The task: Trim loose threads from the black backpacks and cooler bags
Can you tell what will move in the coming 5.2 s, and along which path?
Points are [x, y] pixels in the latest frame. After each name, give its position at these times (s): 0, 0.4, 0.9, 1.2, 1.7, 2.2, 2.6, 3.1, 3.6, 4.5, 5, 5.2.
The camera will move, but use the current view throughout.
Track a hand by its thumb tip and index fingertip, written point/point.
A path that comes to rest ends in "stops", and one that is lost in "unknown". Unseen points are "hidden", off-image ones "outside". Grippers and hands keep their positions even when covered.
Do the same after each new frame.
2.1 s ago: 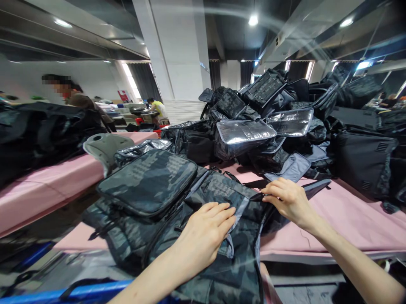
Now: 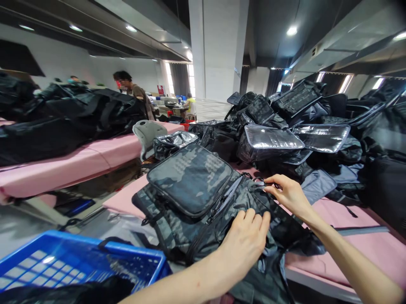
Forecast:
black camouflage backpack: [216, 211] [216, 211] [215, 210] [216, 211] [217, 211] [216, 213] [219, 214] [218, 212] [218, 214] [222, 219] [227, 229] [223, 233]
small black thread snips: [265, 185] [257, 185] [256, 187] [256, 188] [258, 187] [258, 185] [250, 201] [241, 213] [235, 212] [238, 215] [237, 213] [240, 214]
left hand: [257, 234]/[266, 216] [250, 230]/[252, 229] [250, 230]/[254, 230] [250, 231]/[253, 233] [252, 232]/[254, 234] [252, 231]/[255, 234] [257, 242]/[264, 227] [258, 249]/[259, 243] [259, 244]/[260, 234] [260, 246]/[262, 240] [223, 229]/[220, 232] [209, 234]/[203, 253]
right hand: [266, 186]/[264, 184] [261, 187]/[261, 187] [260, 187]/[260, 186] [262, 187]/[260, 186] [261, 188]/[262, 188] [263, 187]/[265, 188] [255, 198]/[253, 195] [237, 216]/[237, 215] [232, 218]/[234, 216] [238, 216]/[239, 215] stops

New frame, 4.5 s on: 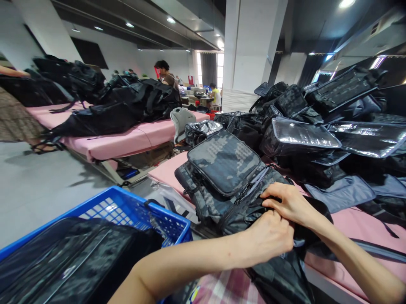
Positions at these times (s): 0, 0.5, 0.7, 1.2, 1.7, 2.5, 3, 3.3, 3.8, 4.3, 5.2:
black camouflage backpack: [247, 201] [252, 210] [249, 211] [246, 200] [242, 197] [239, 194] [236, 192] [235, 192] [243, 197] [243, 211] [241, 215]
small black thread snips: [263, 200] [262, 198] [265, 200] [263, 193] [271, 188] [246, 170] [244, 170] [244, 172] [257, 169] [245, 182] [231, 181]
left hand: [281, 232]/[284, 227] [250, 208]/[246, 211] [242, 206]/[233, 221] [220, 169]/[224, 164] [220, 170]/[224, 164] [207, 161]/[203, 159] [197, 148]/[197, 150] [201, 152]/[195, 170] [218, 146]/[216, 149] [226, 158]/[211, 162] [226, 159]/[212, 164]
right hand: [263, 201]/[263, 201] [262, 199]/[261, 199] [264, 200]/[263, 199] [266, 195]/[265, 193] [268, 190]/[269, 186] [243, 169]/[241, 163] [243, 169]/[241, 164] [243, 170]/[241, 165] [250, 171]/[253, 166] [244, 186]/[246, 180] [240, 182]/[239, 182]

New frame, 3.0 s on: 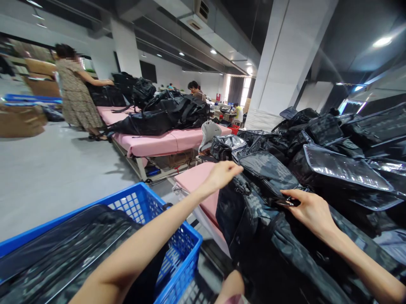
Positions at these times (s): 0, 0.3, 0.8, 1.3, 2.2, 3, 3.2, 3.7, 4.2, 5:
black camouflage backpack: [279, 226] [280, 227] [288, 234] [305, 259] [302, 264] [301, 263] [300, 259] [290, 263] [298, 302] [273, 288]
small black thread snips: [287, 201] [286, 203] [304, 203] [305, 223] [286, 216] [285, 216] [310, 210] [304, 211] [305, 243] [253, 224]
left hand: [243, 169]/[240, 170] [247, 174]/[236, 190] [261, 170]/[257, 172] [276, 187]/[259, 188] [277, 189]/[260, 190] [277, 189]/[260, 190] [275, 188]/[262, 190] [243, 233]/[241, 221] [268, 268]/[264, 252] outside
right hand: [286, 200]/[282, 192] [286, 201]/[282, 194] [297, 204]/[297, 198] [306, 228]/[304, 219] [299, 222]/[295, 220] [298, 224]/[292, 221] [319, 215]/[311, 214] [295, 214]/[292, 208] [298, 247]/[293, 234] [258, 224]/[254, 225]

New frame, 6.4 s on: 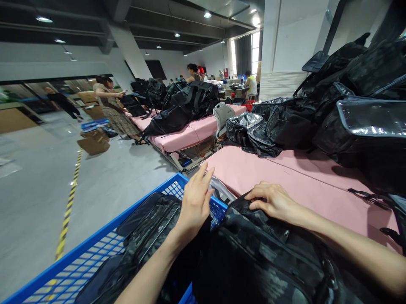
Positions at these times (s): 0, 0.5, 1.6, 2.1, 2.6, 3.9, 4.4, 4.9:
black camouflage backpack: [273, 258] [283, 274] hidden outside [366, 217] [349, 240] [362, 246] [320, 223]
small black thread snips: [249, 201] [308, 193] hidden hidden [405, 230] hidden hidden outside
left hand: [211, 189]/[216, 173] [256, 214]/[254, 215] unknown
right hand: [249, 205]/[245, 202] [312, 200]/[305, 193] unknown

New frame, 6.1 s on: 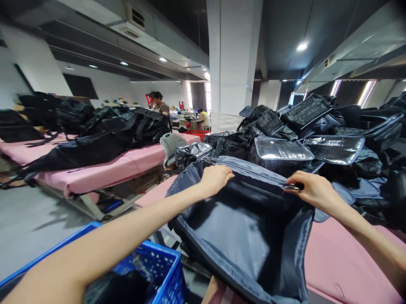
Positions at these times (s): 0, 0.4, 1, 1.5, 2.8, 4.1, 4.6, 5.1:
black camouflage backpack: [241, 228] [241, 226] [237, 223] [239, 222] [239, 215] [237, 222] [238, 223] [232, 223]
small black thread snips: [293, 186] [274, 181] [246, 174] [254, 172] [227, 162] [249, 172] [249, 173] [253, 172]
left hand: [230, 173]/[227, 175] [240, 176]/[241, 178] [239, 182]/[241, 184] [223, 163]/[227, 161] [220, 164]/[220, 166] [234, 171]/[231, 173] [234, 172]/[231, 173] [246, 179]/[244, 172]

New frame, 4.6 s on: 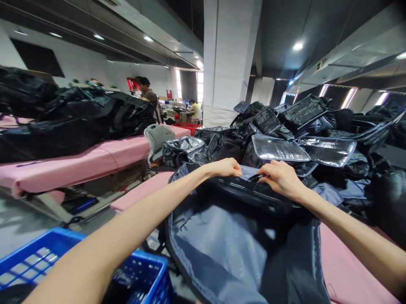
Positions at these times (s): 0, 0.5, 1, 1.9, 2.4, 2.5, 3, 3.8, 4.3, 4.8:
black camouflage backpack: [244, 236] [238, 236] [239, 241] [240, 243] [239, 241] [241, 241] [238, 244] [239, 243] [237, 241] [241, 238]
small black thread snips: [255, 177] [260, 176] [264, 179] [267, 210] [268, 209] [274, 201] [268, 189] [264, 185] [262, 190] [257, 183]
left hand: [238, 175]/[234, 177] [251, 183]/[250, 176] [256, 182]/[254, 184] [247, 187]/[249, 188] [250, 185]/[246, 188] [250, 184]/[247, 188] [249, 185]/[248, 189] [243, 183]/[244, 188] [240, 177]/[241, 178] [237, 174]/[236, 178]
right hand: [260, 177]/[259, 176] [267, 174]/[267, 174] [275, 178]/[275, 182] [271, 196]/[266, 197] [274, 196]/[264, 197] [276, 194]/[265, 192] [269, 189]/[269, 190] [269, 186]/[267, 186] [267, 189]/[265, 190] [264, 181]/[264, 181]

